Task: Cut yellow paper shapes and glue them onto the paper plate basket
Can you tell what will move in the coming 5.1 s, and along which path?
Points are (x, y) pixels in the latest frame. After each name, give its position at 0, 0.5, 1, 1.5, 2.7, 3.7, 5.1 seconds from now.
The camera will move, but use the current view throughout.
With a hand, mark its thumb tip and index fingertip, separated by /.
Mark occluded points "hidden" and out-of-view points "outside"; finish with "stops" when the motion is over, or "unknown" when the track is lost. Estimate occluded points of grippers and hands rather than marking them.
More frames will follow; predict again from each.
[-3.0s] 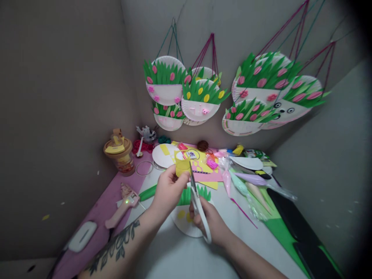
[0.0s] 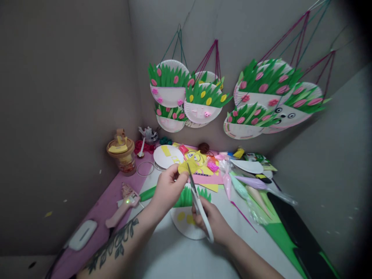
yellow paper piece: (187, 167) (188, 167) (189, 167) hidden (192, 170) (194, 171) (197, 175)

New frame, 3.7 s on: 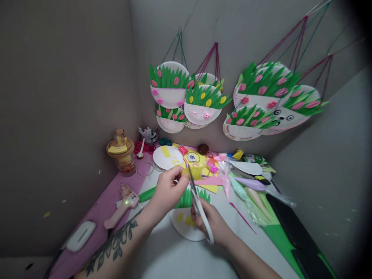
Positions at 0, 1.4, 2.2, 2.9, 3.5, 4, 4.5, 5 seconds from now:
white-handled scissors: (197, 201) (197, 200) (197, 200) (197, 201) (196, 200) (196, 199) (196, 199) (226, 181)
yellow paper piece: (194, 172) (197, 176) (197, 178) (196, 180) (195, 183) (194, 184) hidden hidden
left hand: (187, 175)/(184, 184) (188, 175)/(185, 186) (188, 174)/(184, 186) (187, 174)/(185, 185) (186, 173)/(184, 183) (186, 174)/(184, 183) (183, 173)/(182, 181) (196, 181)/(195, 168)
right hand: (190, 219)/(197, 215) (190, 220)/(197, 216) (192, 220)/(197, 216) (196, 221)/(197, 215) (197, 220)/(198, 215) (195, 220)/(198, 216) (196, 220)/(199, 217) (206, 197)/(209, 193)

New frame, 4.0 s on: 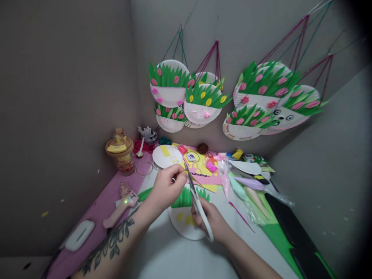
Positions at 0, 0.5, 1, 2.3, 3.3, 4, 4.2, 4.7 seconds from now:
white-handled scissors: (195, 198) (195, 198) (226, 180) (207, 188) (221, 160) (190, 192) (191, 191) (190, 194)
yellow paper piece: (194, 184) hidden hidden (175, 198) (190, 172) (169, 161) (171, 162) (173, 164)
left hand: (186, 173)/(184, 182) (183, 172)/(181, 180) (196, 181)/(194, 167) (172, 203)/(169, 189) (194, 178)/(193, 171) (176, 163)/(172, 157) (178, 163)/(174, 157) (179, 168)/(175, 156)
right hand: (194, 220)/(198, 216) (195, 219)/(198, 216) (206, 196)/(208, 192) (203, 200)/(205, 198) (200, 177)/(205, 175) (182, 212)/(188, 208) (185, 212)/(191, 208) (183, 215)/(191, 210)

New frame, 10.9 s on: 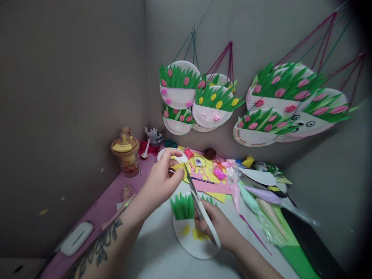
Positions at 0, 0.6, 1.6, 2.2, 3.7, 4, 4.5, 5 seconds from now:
left hand: (182, 168)/(182, 158) (181, 170)/(182, 158) (182, 170)/(183, 158) (182, 170)/(184, 158) (182, 170)/(185, 158) (182, 170)/(183, 159) (179, 170)/(182, 157) (185, 166)/(176, 150)

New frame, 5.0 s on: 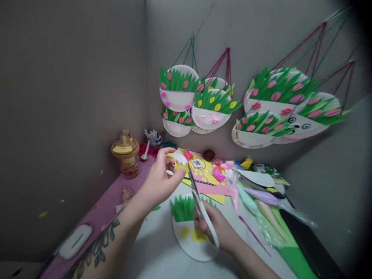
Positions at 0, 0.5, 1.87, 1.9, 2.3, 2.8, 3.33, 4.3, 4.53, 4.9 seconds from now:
left hand: (185, 168)/(176, 152) (185, 172)/(181, 156) (181, 170)/(178, 156) (181, 170)/(178, 156) (182, 171)/(180, 157) (180, 171)/(181, 158) stops
right hand: (194, 225)/(200, 220) (195, 227)/(200, 221) (199, 229)/(201, 222) (199, 229)/(200, 222) (199, 230)/(200, 222) (199, 231)/(200, 222) (199, 230)/(199, 222) (198, 230)/(200, 223) stops

